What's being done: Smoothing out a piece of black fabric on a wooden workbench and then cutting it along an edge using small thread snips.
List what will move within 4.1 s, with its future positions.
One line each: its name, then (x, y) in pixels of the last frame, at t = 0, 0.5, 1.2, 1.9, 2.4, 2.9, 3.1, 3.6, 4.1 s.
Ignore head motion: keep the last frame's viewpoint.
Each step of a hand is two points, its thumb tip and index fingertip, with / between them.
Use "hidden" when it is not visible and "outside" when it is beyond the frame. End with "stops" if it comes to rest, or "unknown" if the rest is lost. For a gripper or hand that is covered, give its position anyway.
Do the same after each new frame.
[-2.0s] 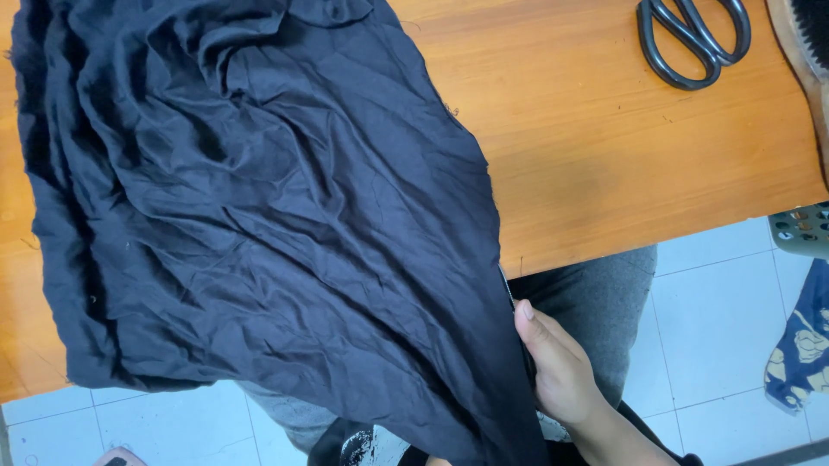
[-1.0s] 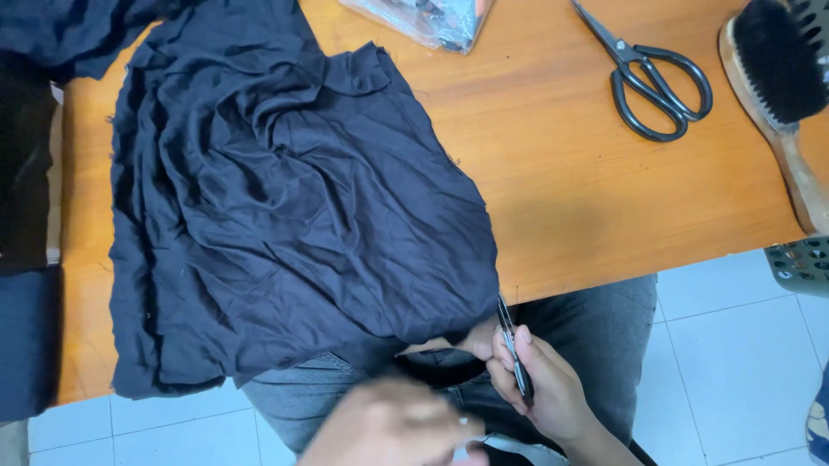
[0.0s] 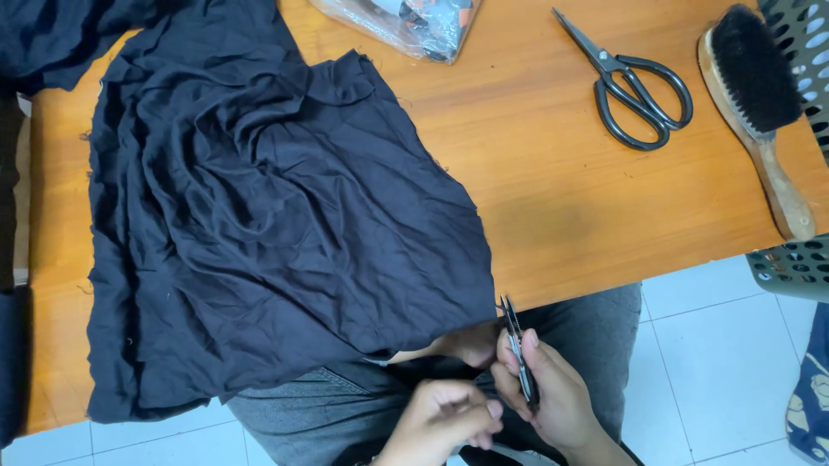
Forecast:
small thread snips: (518, 352) (598, 337) (504, 378) (513, 372) (518, 373) (511, 371) stops
left hand: (493, 391)/(487, 395) (443, 340)/(448, 311) (469, 383)/(462, 368) (471, 382)/(458, 357) (466, 380)/(454, 352) (478, 388)/(475, 372) (479, 390)/(473, 366) (478, 389)/(478, 381) (479, 389)/(480, 404)
right hand: (531, 332)/(511, 376) (617, 327)/(574, 350) (511, 360)/(494, 410) (526, 353)/(505, 395) (528, 355)/(512, 400) (521, 349)/(505, 399) (518, 347)/(506, 406) (514, 347)/(500, 403) (513, 347)/(494, 401)

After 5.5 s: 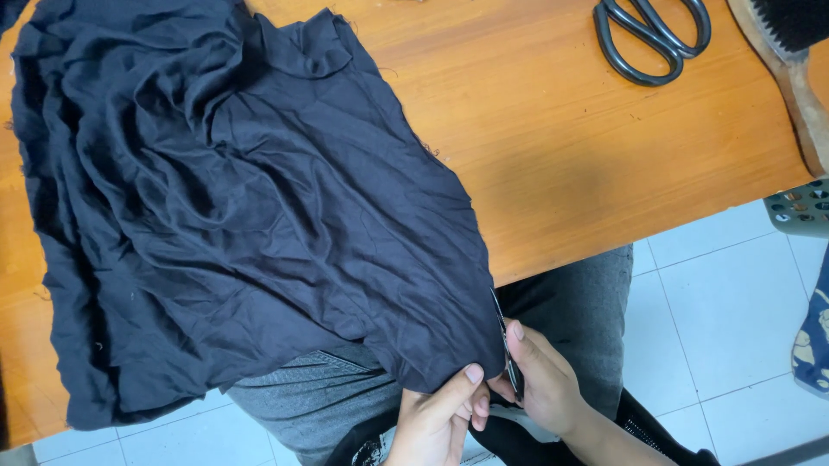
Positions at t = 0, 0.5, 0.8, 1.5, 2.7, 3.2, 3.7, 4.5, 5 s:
left hand: (479, 366)/(481, 385) (479, 369)/(480, 386) (478, 369)/(478, 380) (478, 374)/(475, 363) (476, 376)/(473, 359) (476, 377)/(464, 345) (477, 377)/(468, 352) stops
right hand: (511, 324)/(484, 379) (510, 322)/(490, 382) (509, 323)/(496, 383) (506, 322)/(492, 381) (511, 324)/(489, 379) (512, 322)/(498, 383) stops

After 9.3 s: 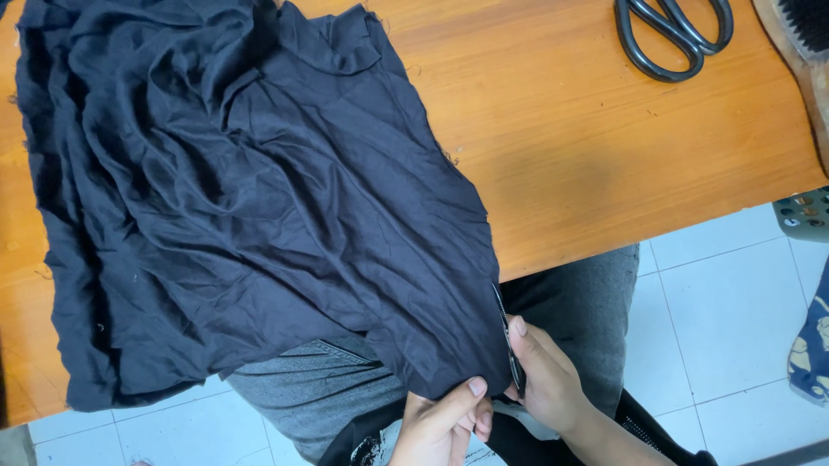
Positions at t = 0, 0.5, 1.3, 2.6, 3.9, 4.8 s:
small thread snips: (509, 339) (508, 337) (507, 336) (506, 334) (505, 327) (504, 323)
left hand: (481, 379)/(473, 359) (481, 379)/(471, 349) (482, 382)/(471, 347) (488, 387)/(470, 348) (488, 396)/(469, 355) (489, 398)/(468, 354)
right hand: (515, 318)/(497, 378) (511, 318)/(496, 376) (510, 314)/(504, 371) (512, 309)/(482, 358) (509, 300)/(465, 339) (510, 296)/(452, 321)

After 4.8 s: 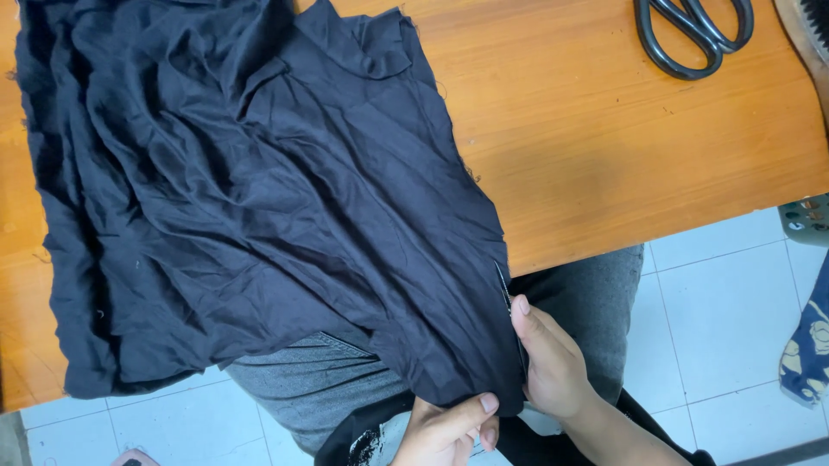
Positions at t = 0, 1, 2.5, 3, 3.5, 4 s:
right hand: (520, 293)/(460, 317) (519, 289)/(460, 308) (520, 297)/(498, 350) (516, 297)/(520, 366) (513, 294)/(518, 365) (513, 288)/(496, 353)

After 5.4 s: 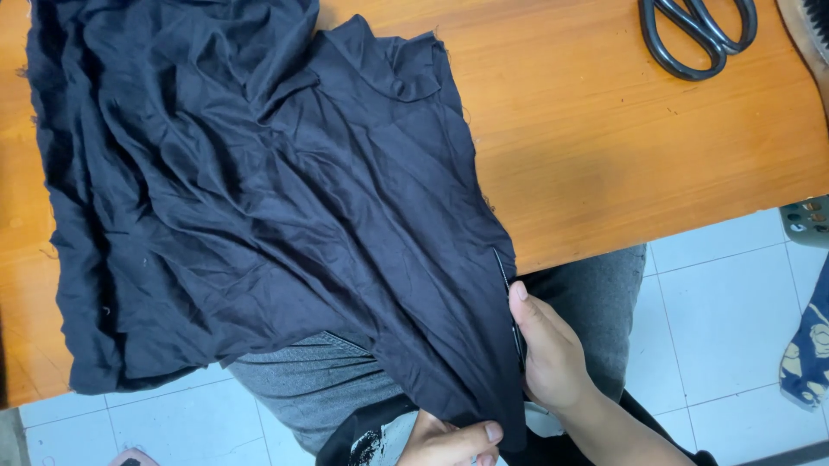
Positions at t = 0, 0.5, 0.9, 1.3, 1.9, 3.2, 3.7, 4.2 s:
small thread snips: (510, 308) (514, 319) (515, 317) (510, 326) (508, 323) (507, 309) (505, 307) (510, 311)
left hand: (501, 429)/(482, 372) (495, 430)/(481, 382) (498, 434)/(500, 437) (505, 436)/(512, 397) (509, 448)/(500, 376) unknown
right hand: (519, 284)/(466, 293) (524, 296)/(515, 357) (526, 291)/(508, 344) (521, 299)/(504, 354) (515, 299)/(495, 353) (516, 289)/(462, 304) (515, 287)/(457, 296) (525, 286)/(474, 308)

